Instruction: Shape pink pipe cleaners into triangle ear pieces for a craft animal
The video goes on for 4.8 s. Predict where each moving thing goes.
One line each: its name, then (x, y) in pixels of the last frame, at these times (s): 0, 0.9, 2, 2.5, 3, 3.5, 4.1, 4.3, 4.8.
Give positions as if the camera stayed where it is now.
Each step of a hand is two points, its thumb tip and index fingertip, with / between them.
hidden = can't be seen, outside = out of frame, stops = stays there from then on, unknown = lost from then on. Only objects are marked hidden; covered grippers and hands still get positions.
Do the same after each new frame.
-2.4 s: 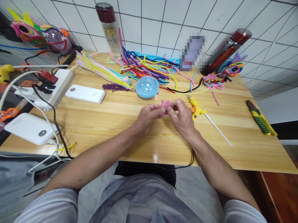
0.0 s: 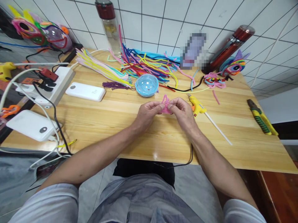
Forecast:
pink pipe cleaner ear piece: (166, 105) (166, 107) (169, 105) (170, 106) (170, 109) (170, 109) (171, 110) (170, 109) (169, 106)
left hand: (167, 105)/(165, 107) (168, 106)/(165, 109) (168, 104)/(164, 110) (171, 109)/(166, 109) (171, 107)/(165, 112) (173, 109)/(166, 113) (174, 111)/(167, 115) (172, 111)/(167, 115) (165, 112)/(165, 115)
right hand: (168, 106)/(169, 107) (169, 104)/(171, 108) (167, 106)/(169, 107) (166, 108)/(169, 110) (167, 110)/(168, 111) (167, 112)/(170, 112) (168, 112)/(172, 113) (169, 112)/(171, 113) (168, 113)/(172, 115)

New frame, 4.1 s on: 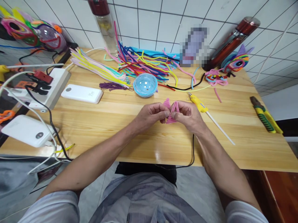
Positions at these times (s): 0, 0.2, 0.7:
left hand: (174, 113)/(167, 116) (171, 113)/(167, 116) (165, 113)/(164, 117)

